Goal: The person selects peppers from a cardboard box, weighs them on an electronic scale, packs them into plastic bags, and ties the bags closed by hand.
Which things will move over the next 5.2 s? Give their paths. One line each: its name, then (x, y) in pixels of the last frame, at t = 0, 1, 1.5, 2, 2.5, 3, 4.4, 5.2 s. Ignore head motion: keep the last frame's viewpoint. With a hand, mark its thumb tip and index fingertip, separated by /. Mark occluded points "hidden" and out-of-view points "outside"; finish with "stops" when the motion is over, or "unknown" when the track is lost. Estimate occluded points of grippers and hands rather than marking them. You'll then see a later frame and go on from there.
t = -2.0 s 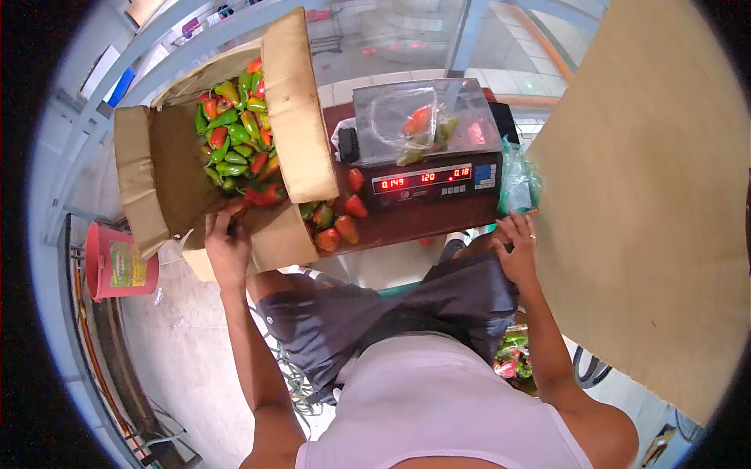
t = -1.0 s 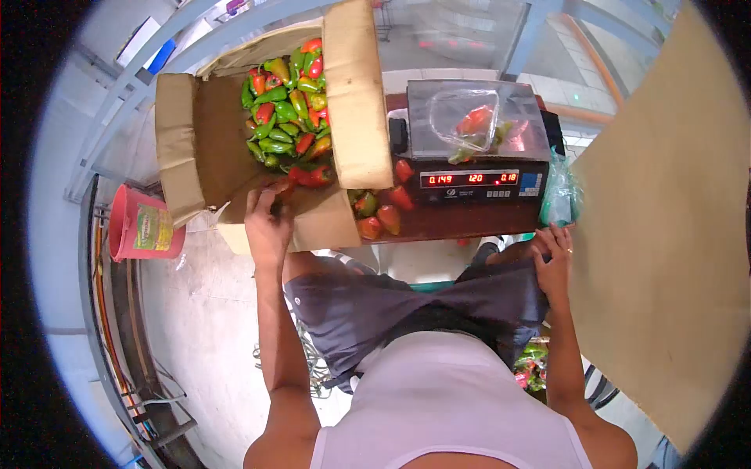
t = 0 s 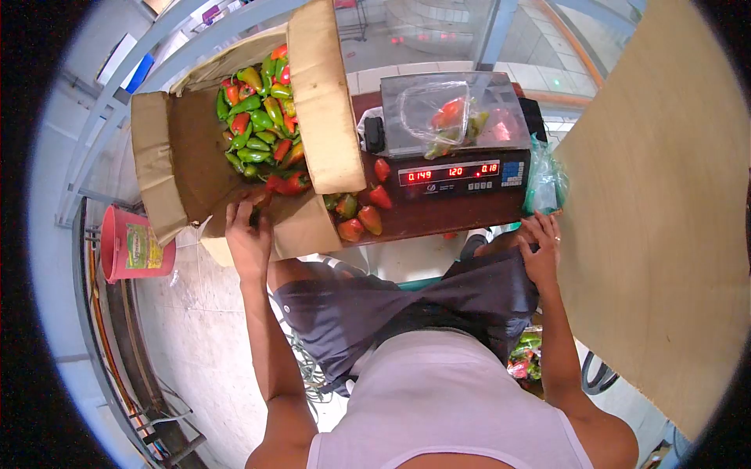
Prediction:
left hand: (259, 216)/(260, 196) (249, 179)/(246, 166) (249, 162)/(245, 159) (250, 171)/(243, 165) (228, 162)/(220, 156) (235, 183)/(227, 175) (246, 163)/(244, 148) (267, 141)/(262, 137)

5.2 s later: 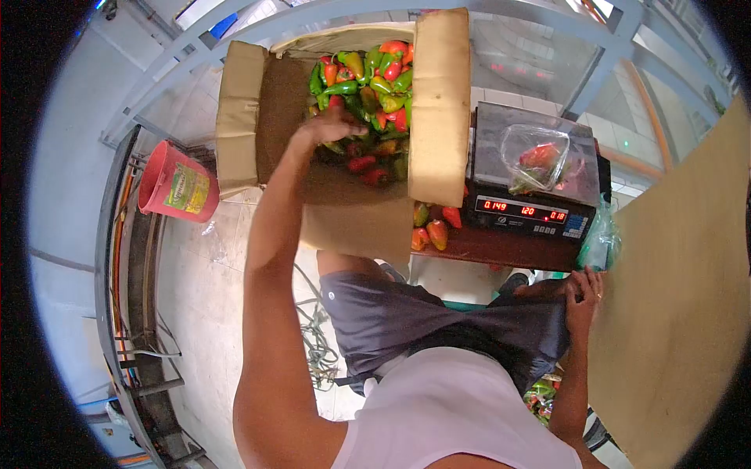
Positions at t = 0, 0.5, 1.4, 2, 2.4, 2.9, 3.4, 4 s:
clear plastic bag of peppers: (540, 161) (540, 161) (551, 159) (544, 162) (550, 159) (542, 216) (511, 358) (476, 426)
left hand: (359, 129)/(353, 124) (361, 116)/(362, 109) (561, 137)/(562, 118) (519, 182)/(550, 153) (533, 134)/(526, 127) (600, 161)/(581, 138) (637, 296)/(607, 288) (528, 412)/(530, 405)
right hand: (570, 288)/(576, 275) (572, 290)/(579, 274) (595, 155)/(590, 123) (576, 179)/(573, 138) (607, 172)/(606, 160) (658, 201)/(659, 191) (530, 427)/(467, 377) (471, 432)/(451, 416)

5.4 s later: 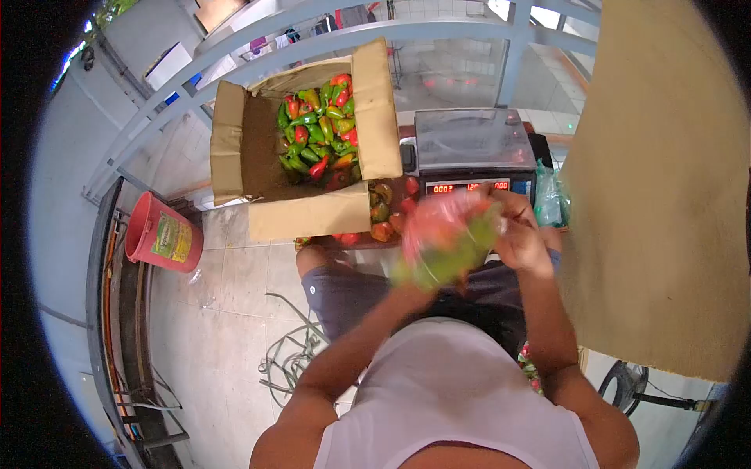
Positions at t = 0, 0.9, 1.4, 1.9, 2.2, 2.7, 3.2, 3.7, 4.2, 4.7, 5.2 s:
clear plastic bag of peppers: (446, 240) (459, 251) (464, 224) (478, 246) (503, 267) (540, 376) (538, 361) (538, 361) (538, 361) (538, 361) hidden
empty clear plastic bag: hidden hidden hidden hidden hidden hidden hidden hidden (557, 191) (559, 176) (515, 208)
left hand: (454, 259)/(464, 261) (457, 224)/(459, 225) (477, 241)/(479, 228) (488, 270)/(488, 245) (496, 247)/(489, 224) (492, 264)/(493, 255) (551, 215)/(553, 214) (548, 209)/(546, 208) (553, 202)/(549, 202) (551, 158)/(546, 162) (486, 250)/(491, 243)
right hand: (478, 224)/(484, 219) (473, 236)/(470, 226) (482, 230)/(477, 228) (491, 265)/(491, 257) (527, 264)/(525, 244) (552, 368)/(547, 368) (558, 336)/(567, 327) (563, 239)/(571, 228) (553, 209)/(563, 191) (553, 211)/(553, 198) (546, 206)/(536, 195)

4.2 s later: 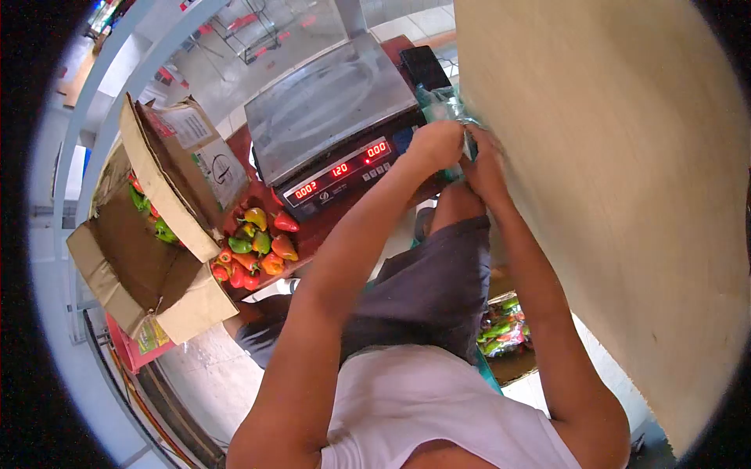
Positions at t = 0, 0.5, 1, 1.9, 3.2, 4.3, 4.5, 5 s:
empty clear plastic bag: (460, 127) (435, 145) (366, 245) (364, 300) (292, 353) (286, 357) (268, 338) (289, 332)
left hand: (458, 145)/(453, 144) (407, 121)/(402, 128) (353, 310)/(353, 302) (304, 317)/(337, 287) (275, 356)/(276, 352) (291, 372)/(287, 373) (300, 363)/(286, 370) (275, 338)/(273, 339)
right hand: (462, 153)/(469, 124) (466, 149)/(460, 131) (424, 208)/(409, 180) (446, 212)/(430, 180) (275, 335)/(283, 326) (273, 330)/(268, 316) (290, 341)/(289, 323) (319, 331)/(327, 330)

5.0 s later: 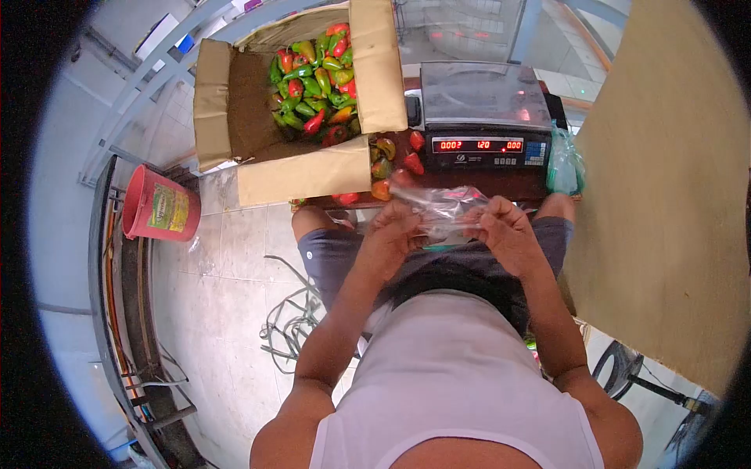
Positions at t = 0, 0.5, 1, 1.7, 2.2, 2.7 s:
empty clear plastic bag: (444, 212) (464, 214) (458, 191) (463, 218) (463, 214) (461, 221)
left hand: (417, 217)/(413, 218) (432, 229)/(428, 218) (431, 221)/(429, 213) (445, 232)/(439, 224) (445, 236)/(447, 226) (442, 241)/(438, 236)
right hand: (480, 216)/(482, 220) (486, 207)/(497, 203) (474, 220)/(481, 214) (482, 204)/(489, 185) (483, 207)/(487, 186) (484, 219)/(478, 214)

